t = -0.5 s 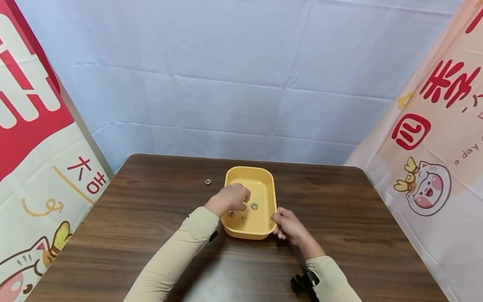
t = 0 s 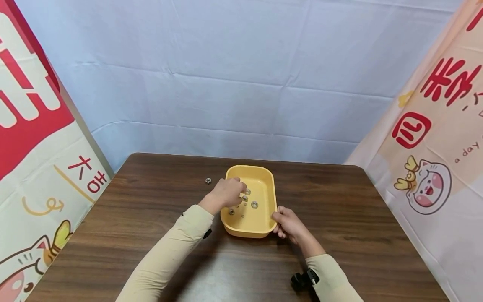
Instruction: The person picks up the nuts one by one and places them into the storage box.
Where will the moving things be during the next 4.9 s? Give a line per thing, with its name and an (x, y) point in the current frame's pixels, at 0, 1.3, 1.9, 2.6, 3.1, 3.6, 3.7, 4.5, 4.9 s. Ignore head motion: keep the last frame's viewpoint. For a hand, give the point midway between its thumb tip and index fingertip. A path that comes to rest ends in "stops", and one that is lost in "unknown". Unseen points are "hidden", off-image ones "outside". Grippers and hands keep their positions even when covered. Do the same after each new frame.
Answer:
left hand: (249, 195) (228, 186) (220, 186) (214, 180) (215, 181) (216, 185) stops

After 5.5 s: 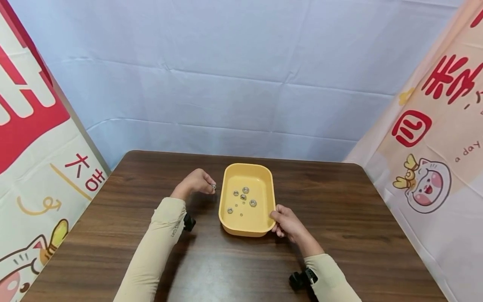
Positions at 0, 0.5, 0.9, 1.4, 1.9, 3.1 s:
large silver hex nut: (213, 185) hidden hidden hidden hidden (235, 211)
left hand: (220, 190) (220, 190) (223, 191) (229, 193) (240, 195) (244, 202)

